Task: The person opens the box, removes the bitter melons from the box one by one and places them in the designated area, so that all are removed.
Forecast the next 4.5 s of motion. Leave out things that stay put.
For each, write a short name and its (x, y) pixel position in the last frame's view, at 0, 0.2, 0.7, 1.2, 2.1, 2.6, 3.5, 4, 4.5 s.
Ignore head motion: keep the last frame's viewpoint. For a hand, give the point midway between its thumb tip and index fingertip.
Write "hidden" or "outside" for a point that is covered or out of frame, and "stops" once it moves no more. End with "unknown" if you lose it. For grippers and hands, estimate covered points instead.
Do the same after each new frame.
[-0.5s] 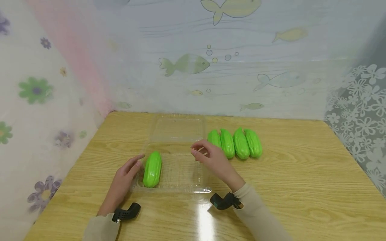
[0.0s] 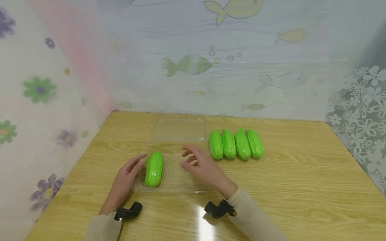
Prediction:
green bitter melon: (154, 169) (154, 169) (154, 169) (154, 169) (153, 169) (153, 167) (158, 161) (160, 156) (169, 148)
right hand: (179, 155) (174, 159) (165, 163) (156, 164) (149, 172) (146, 178) (152, 169) (159, 162) (172, 153)

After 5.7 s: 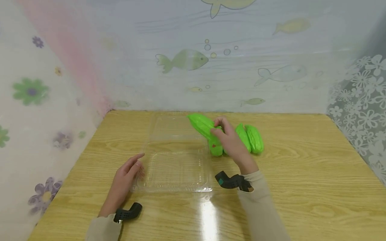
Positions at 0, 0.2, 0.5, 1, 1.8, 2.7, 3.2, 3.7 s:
green bitter melon: (204, 127) (213, 125) (225, 122) (249, 120) (268, 124) (271, 131) (268, 135) (265, 137)
right hand: (211, 128) (220, 125) (232, 123) (254, 121) (271, 124) (279, 128) (275, 131) (273, 132)

